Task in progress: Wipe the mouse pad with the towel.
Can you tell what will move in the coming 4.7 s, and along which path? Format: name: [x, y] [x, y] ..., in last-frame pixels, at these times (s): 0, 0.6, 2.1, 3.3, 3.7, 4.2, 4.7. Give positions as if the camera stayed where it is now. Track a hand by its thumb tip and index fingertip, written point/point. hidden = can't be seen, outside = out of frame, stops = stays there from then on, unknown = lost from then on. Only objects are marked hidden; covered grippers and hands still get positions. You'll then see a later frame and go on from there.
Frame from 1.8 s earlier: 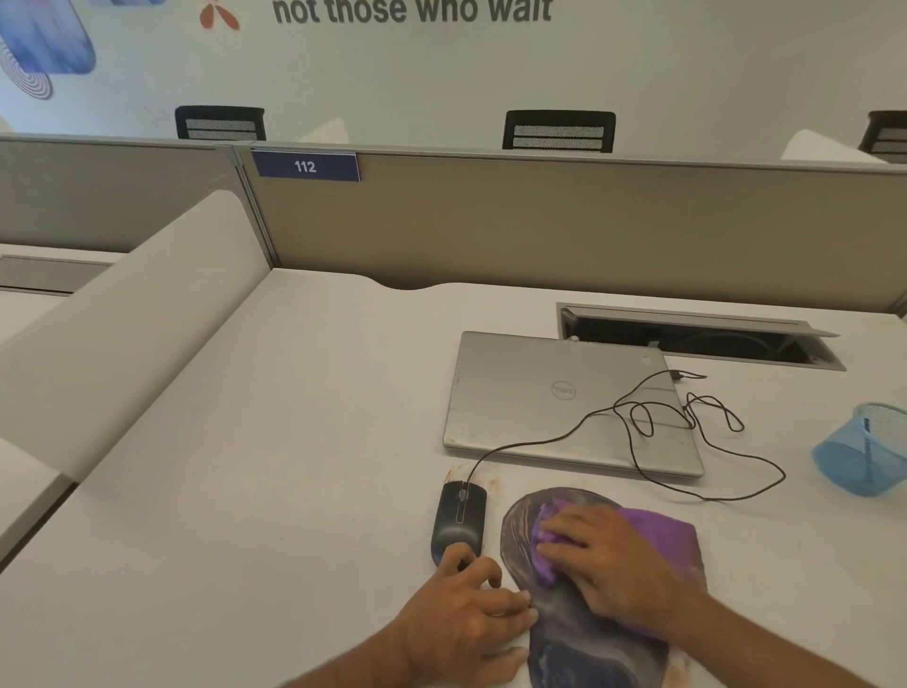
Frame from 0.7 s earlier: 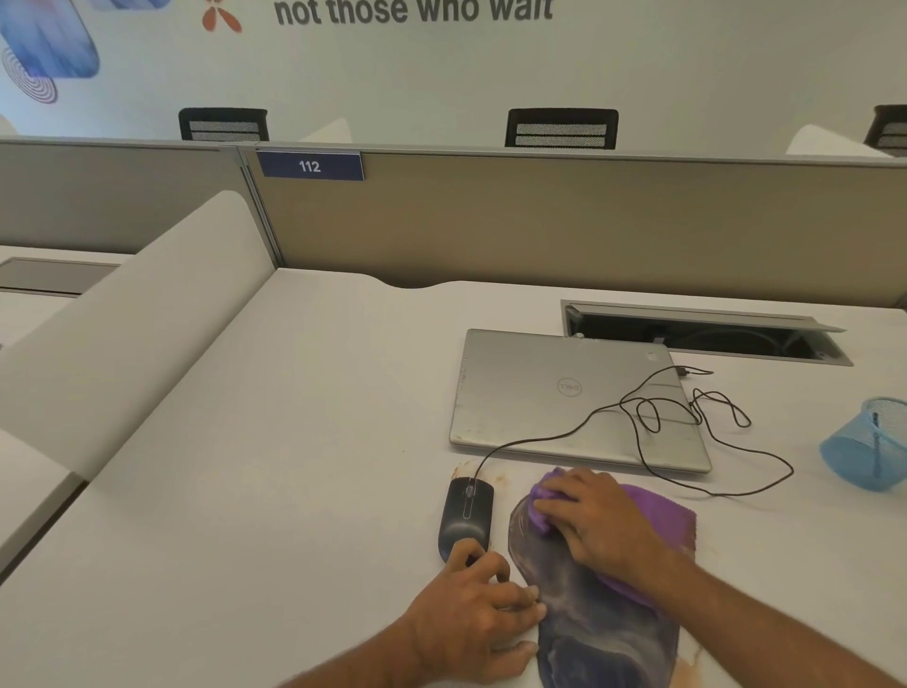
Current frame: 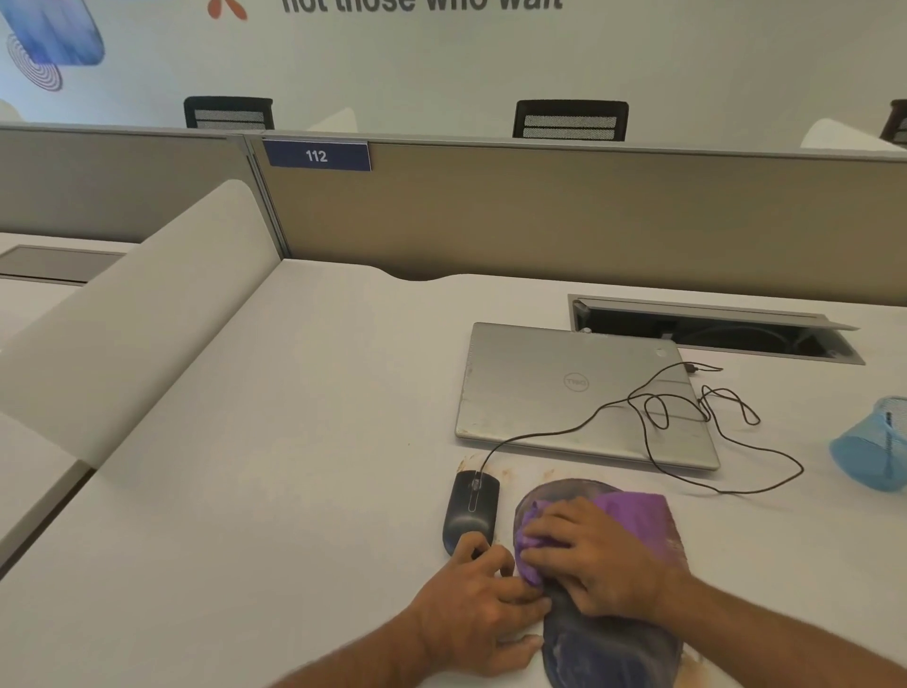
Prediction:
purple towel: [626, 525] [624, 515] [654, 511] [758, 587] [659, 534] [764, 614] [682, 572]
left hand: [545, 634]/[549, 604] [545, 636]/[550, 604] [535, 528]/[530, 500] [536, 527]/[522, 504] [537, 524]/[526, 498] [535, 525]/[521, 502] [534, 526]/[521, 504]
right hand: [548, 588]/[527, 568] [538, 558]/[521, 541] [556, 508]/[547, 504] [678, 534]/[667, 540] [566, 536]/[558, 539] [674, 577]/[656, 580] [609, 603]/[589, 602]

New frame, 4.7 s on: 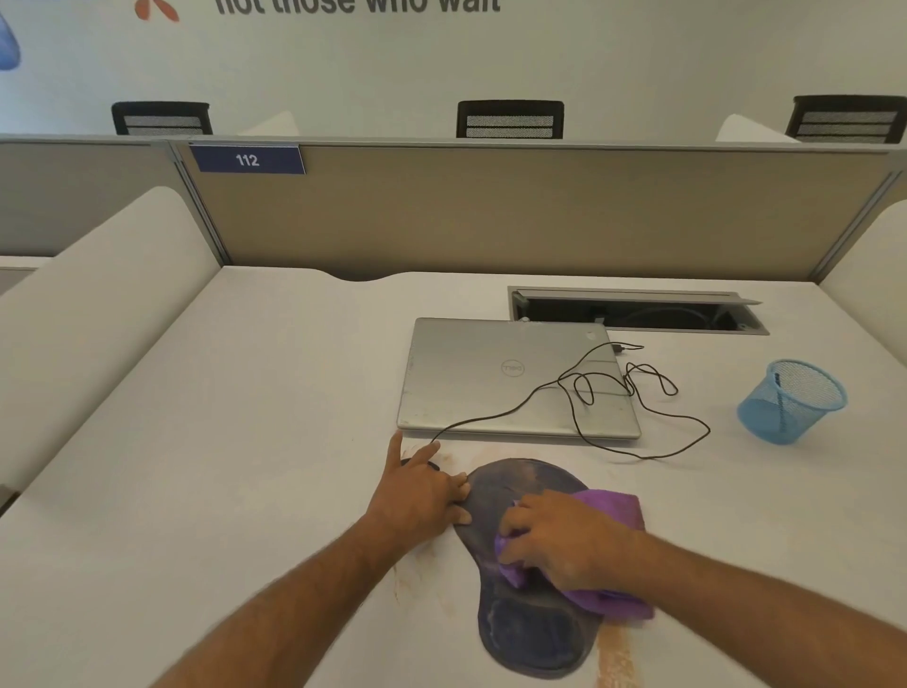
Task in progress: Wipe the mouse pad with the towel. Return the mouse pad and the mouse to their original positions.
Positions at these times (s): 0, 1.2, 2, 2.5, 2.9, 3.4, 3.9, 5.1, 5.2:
purple towel: [602, 532] [685, 589] [597, 610] [601, 588] [680, 601] [728, 626] [727, 630] outside outside
left hand: [472, 506]/[463, 487] [479, 515]/[466, 483] [489, 551]/[465, 489] [487, 553]/[466, 492] [490, 552]/[468, 493] [492, 554]/[468, 496] [493, 556]/[464, 500] [499, 542]/[490, 514] [511, 559]/[511, 524]
right hand: [539, 568]/[522, 569] [612, 641]/[588, 627] [506, 637]/[480, 620] [557, 681]/[524, 677] [610, 677]/[564, 657] [654, 672]/[619, 665] [630, 671]/[595, 647] outside outside

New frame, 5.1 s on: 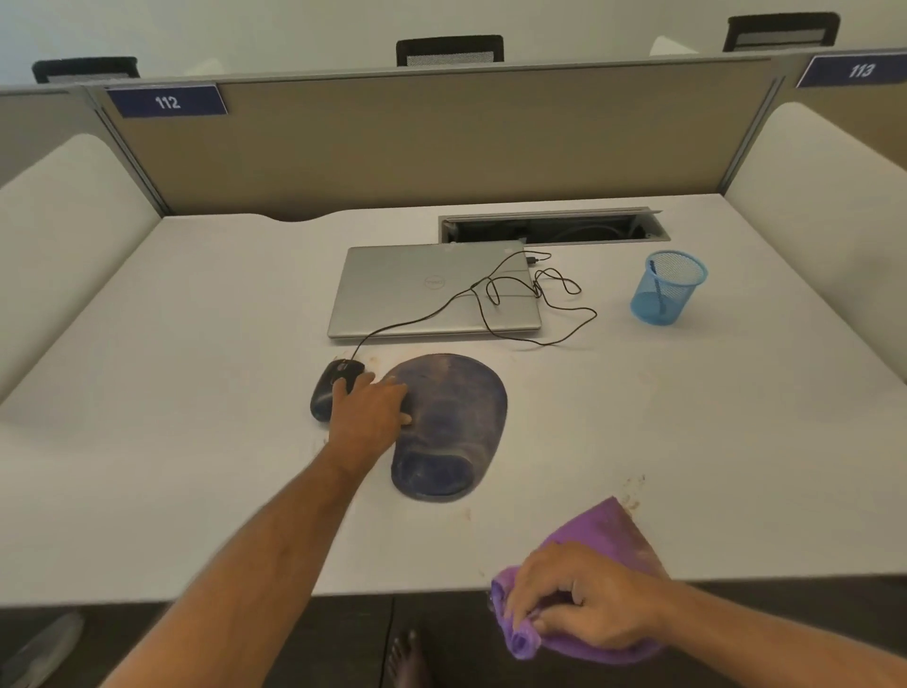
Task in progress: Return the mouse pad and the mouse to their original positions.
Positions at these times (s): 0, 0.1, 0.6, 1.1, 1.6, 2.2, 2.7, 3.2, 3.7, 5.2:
purple towel: [595, 560] [612, 583] [649, 514] [647, 466] [699, 411] [718, 414] stops
dark blue mouse pad: [446, 424] [446, 424] [446, 424] [446, 424] [446, 424] [446, 424] [445, 423] [445, 418] [523, 404] [581, 405]
left hand: [410, 412]/[405, 395] [419, 423]/[422, 399] [587, 460]/[599, 464] [631, 413]/[621, 409] [690, 413]/[675, 377] [553, 360]/[536, 346] [431, 410]/[411, 360] [429, 412]/[412, 358] [480, 370]/[480, 348] [411, 312]/[396, 287]
right hand: [524, 617]/[505, 613] [554, 645]/[530, 638] [660, 448]/[647, 450] [697, 446]/[679, 422] [735, 381]/[741, 364] [597, 347]/[611, 336] [455, 416]/[499, 374] [463, 412]/[490, 393] [563, 377]/[566, 368] [416, 313]/[433, 287]

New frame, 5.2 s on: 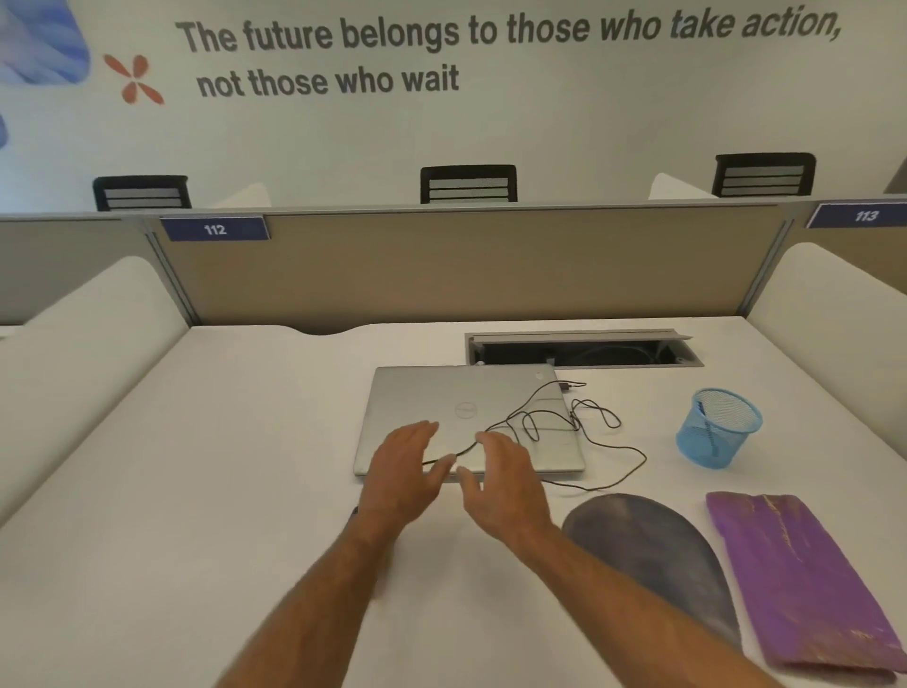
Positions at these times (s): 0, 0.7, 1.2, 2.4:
black wired mouse: hidden [359, 527] [380, 528] [634, 533]
left hand: [452, 458]/[434, 426] [321, 513]/[315, 479] [324, 511]/[318, 476] [522, 532]/[479, 475]
right hand: [461, 466]/[477, 432] [325, 554]/[345, 507] [363, 549]/[369, 493] [612, 546]/[623, 485]

